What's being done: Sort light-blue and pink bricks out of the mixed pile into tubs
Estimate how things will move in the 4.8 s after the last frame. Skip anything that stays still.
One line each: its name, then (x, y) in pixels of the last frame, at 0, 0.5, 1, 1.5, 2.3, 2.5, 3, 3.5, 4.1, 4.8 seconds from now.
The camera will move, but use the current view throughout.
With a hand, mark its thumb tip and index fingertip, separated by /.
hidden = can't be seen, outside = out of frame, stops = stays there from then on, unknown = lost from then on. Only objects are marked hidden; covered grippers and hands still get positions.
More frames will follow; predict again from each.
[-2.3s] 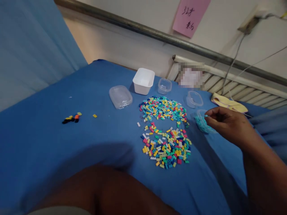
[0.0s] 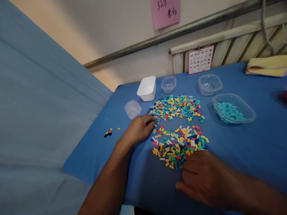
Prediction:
light-blue brick: hidden hidden hidden hidden hidden (152, 122) (152, 129) (154, 125) (158, 119) (237, 99)
left hand: (154, 122)/(158, 121) (158, 125)/(163, 119) (157, 125)/(163, 120) (155, 123)/(160, 118) (153, 123)/(156, 122) (151, 124)/(154, 123) (150, 131)/(155, 129) (154, 131)/(157, 130) (159, 120)/(157, 118) (236, 102)/(235, 101)
right hand: (177, 185)/(191, 188) (179, 183)/(192, 187) (179, 183)/(193, 189) (180, 183)/(193, 189) (181, 184)/(194, 188) (181, 183)/(194, 188) (183, 182)/(194, 189) (178, 199)/(193, 204) (178, 197)/(191, 200) (176, 188)/(183, 183)

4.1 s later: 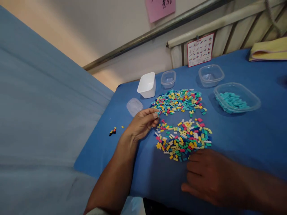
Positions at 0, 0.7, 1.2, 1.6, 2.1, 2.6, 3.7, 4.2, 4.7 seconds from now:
light-blue brick: (159, 113) (239, 86) hidden hidden hidden hidden hidden hidden hidden
left hand: (160, 115)/(158, 113) (238, 90)/(237, 89) (211, 86)/(212, 86) (154, 125)/(149, 113) (178, 129)/(180, 125) (178, 129)/(180, 130) (186, 122)/(183, 117) (236, 90)/(238, 82) (156, 97)/(157, 95)
right hand: (183, 187)/(196, 188) (181, 178)/(187, 174) (182, 180)/(189, 176) (185, 202)/(192, 189) outside/(170, 181) outside/(176, 184) (186, 205)/(175, 178) (186, 200)/(179, 179) (187, 205)/(174, 177)

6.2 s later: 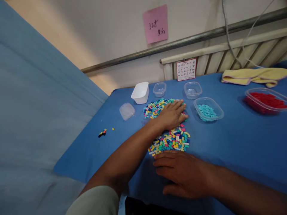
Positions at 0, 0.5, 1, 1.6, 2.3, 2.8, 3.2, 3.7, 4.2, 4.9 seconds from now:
pile of mixed colored bricks: (169, 130) (167, 128) (167, 128) (165, 127) (167, 131) (166, 132) (165, 130) (164, 135) (166, 132) (168, 129)
left hand: (186, 117)/(184, 105) (162, 112)/(159, 104) (170, 113)/(164, 104) (165, 113)/(158, 104) (181, 125)/(175, 112) (159, 142)/(154, 126) (160, 128)/(159, 119) (153, 141)/(157, 143) (143, 136)/(151, 135) (147, 134)/(151, 137)
right hand: (162, 199)/(154, 177) (163, 198)/(155, 177) (163, 195)/(155, 176) (166, 156)/(164, 137) (177, 138)/(180, 138) (177, 142)/(173, 138) (171, 145)/(168, 135) (174, 146)/(171, 137) (183, 133)/(181, 129) (176, 128)/(178, 126)

